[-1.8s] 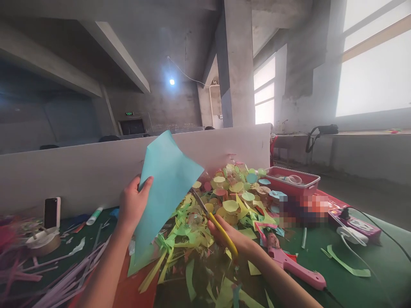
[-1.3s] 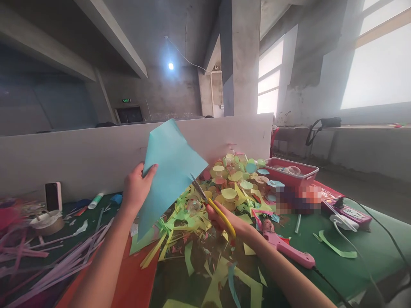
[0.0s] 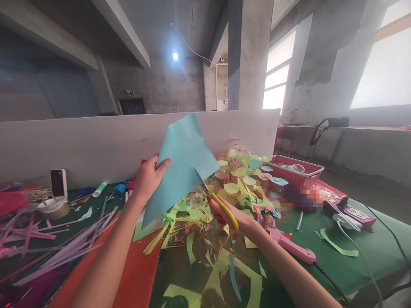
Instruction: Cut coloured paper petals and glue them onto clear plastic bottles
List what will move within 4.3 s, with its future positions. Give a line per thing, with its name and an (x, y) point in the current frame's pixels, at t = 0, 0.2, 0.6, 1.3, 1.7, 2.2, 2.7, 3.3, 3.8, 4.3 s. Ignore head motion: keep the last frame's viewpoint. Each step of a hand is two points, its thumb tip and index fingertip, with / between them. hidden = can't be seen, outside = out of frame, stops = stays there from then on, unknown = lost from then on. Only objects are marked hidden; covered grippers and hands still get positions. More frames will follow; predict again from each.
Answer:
light blue paper sheet: (180, 165) (181, 166) (181, 166) (183, 172) (187, 176) (192, 179) (194, 182) (195, 186) (196, 189) (198, 192)
left hand: (170, 161)/(164, 167) (171, 162)/(166, 167) (171, 162)/(167, 167) (177, 165)/(173, 167) (183, 168)/(181, 168) (187, 170)/(184, 170) (190, 172)/(187, 171) (194, 173)/(191, 170) (197, 175)/(195, 172) (200, 178)/(200, 174)

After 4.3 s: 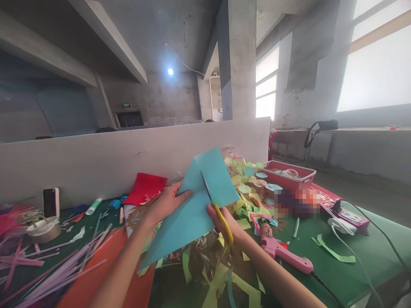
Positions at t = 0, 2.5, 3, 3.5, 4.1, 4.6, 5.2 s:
light blue paper sheet: (193, 205) (192, 229) (169, 198) (170, 200) (191, 203) (213, 212) (193, 201)
yellow-handled scissors: (220, 214) hidden (216, 223) (208, 227) (213, 242) stops
light blue paper strip: hidden (227, 183) (244, 195) stops
left hand: (194, 191)/(195, 186) (201, 207)/(204, 206) (167, 182)/(166, 183) (169, 181)/(168, 184) (188, 194)/(181, 199) (213, 225)/(194, 198) (175, 213)/(174, 215)

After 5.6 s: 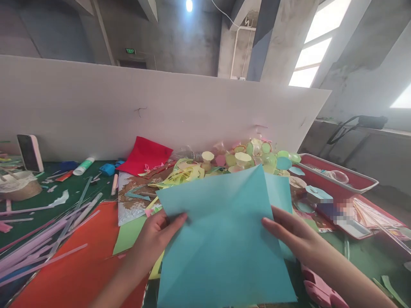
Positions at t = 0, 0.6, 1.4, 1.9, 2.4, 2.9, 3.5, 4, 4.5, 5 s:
light blue paper sheet: (222, 241) (231, 240) (216, 230) (224, 209) (230, 223) (228, 224) (236, 230) stops
left hand: (189, 217)/(186, 223) (188, 224)/(195, 221) (181, 219)/(184, 214) (183, 229)/(179, 238) (188, 228)/(194, 206) (190, 221)/(189, 205) (203, 234)/(203, 212) (197, 225)/(197, 208) (195, 223)/(195, 206) (193, 224)/(188, 228)
right hand: (263, 220)/(260, 226) (279, 211)/(257, 209) (274, 239)/(248, 220) (269, 227)/(264, 242) (270, 229)/(270, 238) (272, 231)/(278, 243) (273, 224)/(263, 224) (278, 224)/(269, 230) (284, 220)/(277, 235) (285, 220)/(282, 236)

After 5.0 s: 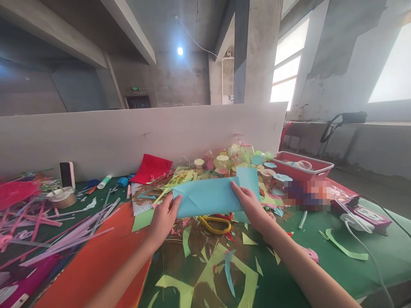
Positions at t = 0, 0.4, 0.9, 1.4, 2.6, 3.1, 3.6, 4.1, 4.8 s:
light blue paper sheet: (207, 197) (208, 195) (212, 192) (213, 192) (214, 180) (221, 181) (220, 184) (206, 179) (184, 171)
left hand: (181, 197)/(180, 203) (183, 198)/(180, 204) (189, 203)/(186, 205) (190, 204)/(189, 204) (192, 203)/(192, 203) (197, 207)/(199, 200) (196, 207)/(198, 206) (188, 200)/(187, 204) (174, 193)/(171, 198)
right hand: (230, 182)/(236, 197) (231, 180)/(238, 196) (236, 178)/(234, 191) (237, 177)/(237, 190) (197, 213)/(197, 212) (195, 213)/(200, 224) (200, 206)/(201, 218) (221, 184)/(222, 197) (231, 181)/(230, 192)

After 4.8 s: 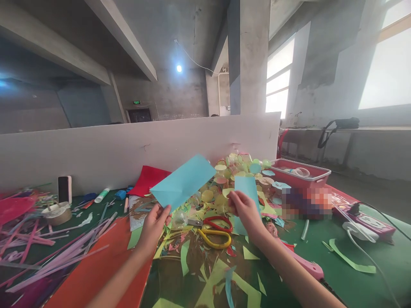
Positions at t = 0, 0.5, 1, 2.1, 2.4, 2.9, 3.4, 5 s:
light blue paper sheet: (183, 182) (210, 194) (210, 199) (216, 204) (210, 211) (212, 214) (210, 224) (199, 219)
left hand: (173, 206)/(170, 211) (193, 221)/(191, 217) (182, 211)/(184, 215) (197, 229)/(190, 236) (193, 225)/(191, 233) (199, 231)/(197, 241) (187, 220)/(185, 229) (179, 207)/(180, 205)
right hand: (229, 192)/(229, 203) (214, 204)/(211, 209) (216, 206)/(221, 215) (211, 211)/(215, 197) (219, 201)/(220, 191) (214, 204)/(211, 202) (219, 209)/(218, 210) unknown

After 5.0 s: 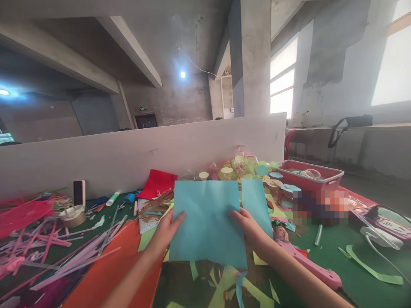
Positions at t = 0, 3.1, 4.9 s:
light blue paper sheet: (207, 222) (158, 187) hidden
left hand: (187, 210)/(188, 208) (147, 201)/(144, 195) unknown

